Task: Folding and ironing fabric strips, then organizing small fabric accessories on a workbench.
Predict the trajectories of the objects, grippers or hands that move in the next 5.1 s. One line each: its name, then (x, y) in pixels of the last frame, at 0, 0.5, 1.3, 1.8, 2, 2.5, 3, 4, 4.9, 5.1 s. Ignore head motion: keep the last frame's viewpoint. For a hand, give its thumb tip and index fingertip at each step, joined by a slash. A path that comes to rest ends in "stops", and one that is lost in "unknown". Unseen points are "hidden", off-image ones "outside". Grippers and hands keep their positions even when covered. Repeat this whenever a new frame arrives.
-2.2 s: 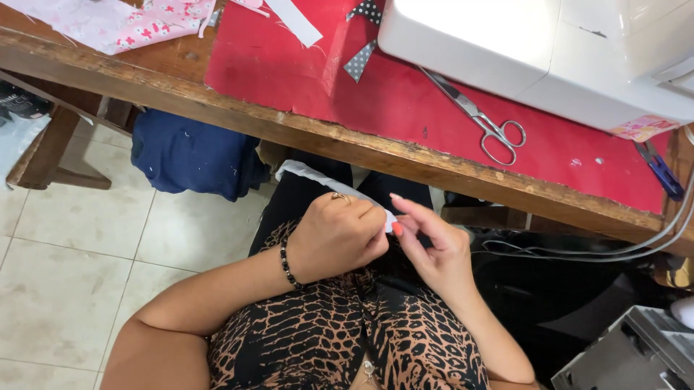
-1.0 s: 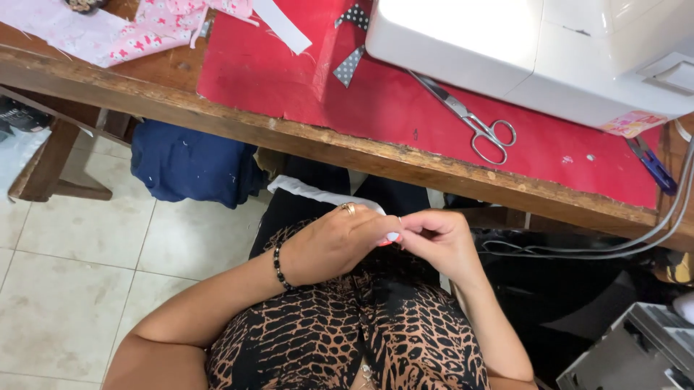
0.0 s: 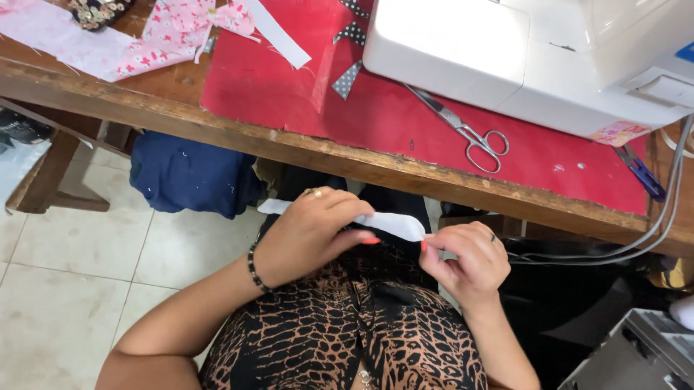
long white fabric strip: (374, 221) (316, 202) (388, 226) (318, 198) (319, 198) (394, 226) (393, 228) (397, 244) (404, 222) (462, 197)
left hand: (370, 237)/(373, 216) (395, 227)/(376, 242) (386, 233)/(373, 241) (385, 223)/(370, 236) (390, 227)/(377, 238) (382, 227)/(386, 213) (365, 229)/(376, 224) (393, 235)/(400, 231) (335, 193)/(401, 140) (319, 183)/(390, 130)
right hand: (426, 231)/(427, 238) (405, 253)/(411, 253) (409, 232)/(408, 238) (408, 229)/(408, 232) (402, 234)/(400, 234) (418, 237)/(423, 240) (427, 247)/(434, 210) (401, 261)/(416, 237) (433, 243)/(446, 231) (442, 241)/(452, 234)

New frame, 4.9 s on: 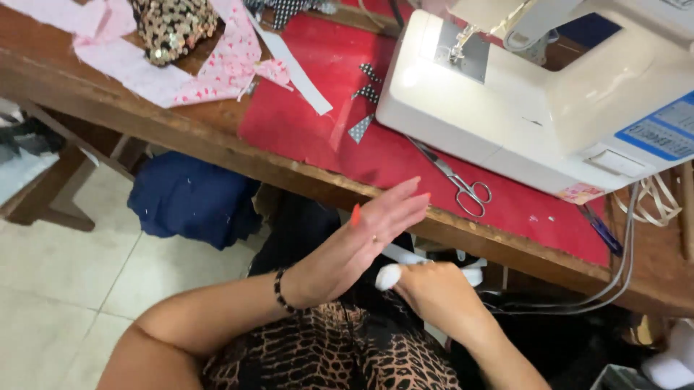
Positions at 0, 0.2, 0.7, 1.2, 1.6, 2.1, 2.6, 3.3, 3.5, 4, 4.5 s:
long white fabric strip: (399, 260) (450, 241) (417, 230) (411, 260) (409, 258) (395, 254) (403, 269) (402, 259) (390, 249) (409, 271) (403, 266)
left hand: (357, 215)/(405, 181) (346, 205)/(397, 172) (409, 256)/(423, 229) (400, 252)/(402, 256) (412, 268)/(402, 258) (391, 249)/(381, 258) (397, 261)/(385, 268) (400, 257)/(384, 269) (400, 261)/(386, 272) (398, 269)/(388, 276) (367, 256)/(368, 259)
right hand: (425, 279)/(436, 270) (432, 282)/(441, 277) (416, 255)/(406, 250) (428, 261)/(441, 256) (425, 263)/(428, 268) (411, 285)/(417, 285) (416, 274)/(416, 276) (410, 268)/(410, 272) (388, 297)/(394, 264) (420, 278)/(414, 273) (514, 303)/(508, 287)

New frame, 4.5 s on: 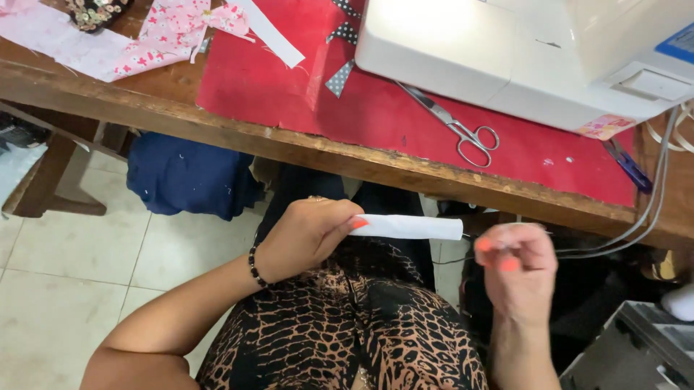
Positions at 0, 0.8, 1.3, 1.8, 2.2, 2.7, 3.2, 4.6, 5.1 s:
long white fabric strip: (403, 226) (447, 235) (387, 118) (383, 125) stops
white sewing machine: (534, 58) (534, 58) (534, 58) (534, 58) outside outside outside outside outside
left hand: (358, 224)/(362, 225) (277, 237)/(268, 230) (219, 69)/(213, 28) unknown
right hand: (522, 264)/(517, 245) outside (666, 194)/outside outside outside outside outside unknown

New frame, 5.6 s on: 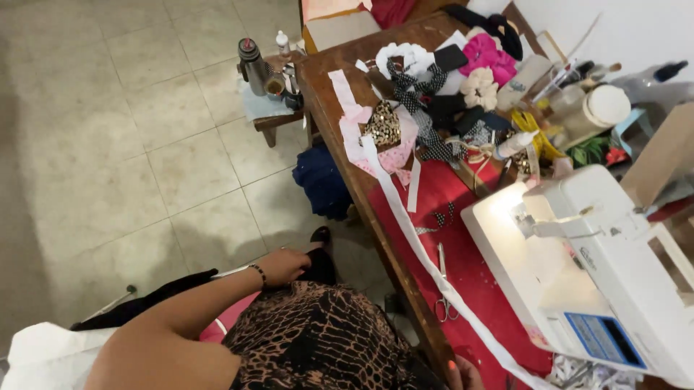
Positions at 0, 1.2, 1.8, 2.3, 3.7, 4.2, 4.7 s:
left hand: (303, 272)/(307, 269) outside outside outside outside outside outside
right hand: (451, 364)/(452, 356) outside outside outside outside unknown

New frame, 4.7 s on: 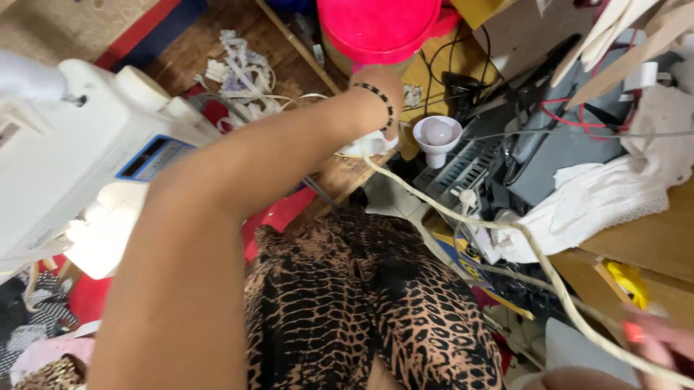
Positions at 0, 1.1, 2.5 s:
white clothes iron with cord: (367, 141) (361, 119) (361, 119)
left hand: (390, 141)/(383, 105) (632, 303)/(609, 289) outside
right hand: (643, 338)/(634, 315) (483, 332)/(482, 329) outside

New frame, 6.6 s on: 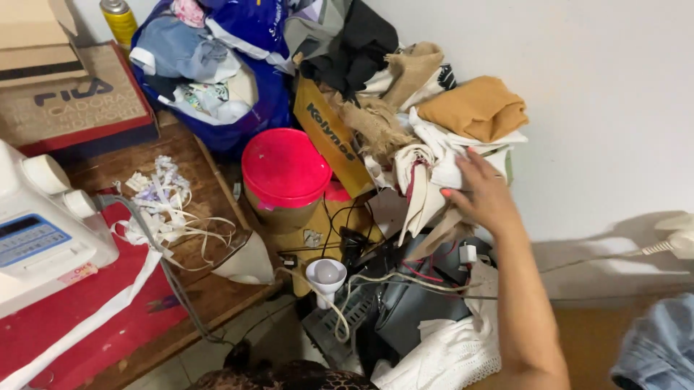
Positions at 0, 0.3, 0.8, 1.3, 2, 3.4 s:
folded mustard-orange cloth: (475, 108) (475, 108) (468, 97) (482, 23) (446, 67) (450, 90)
crumpled white cloth: (450, 149) (471, 150) (481, 164) (488, 116) (469, 139) hidden
left hand: (198, 371)/outside (298, 296)/(283, 315) (471, 139)/(493, 116) (458, 48)/(463, 41) (435, 108)/(459, 90) (445, 156)/(460, 129)
right hand: (456, 190)/(465, 159) (491, 173)/(487, 153) (454, 188)/(456, 169) (489, 123)/(486, 118) (464, 166)/(469, 140) (421, 215)/(450, 180)

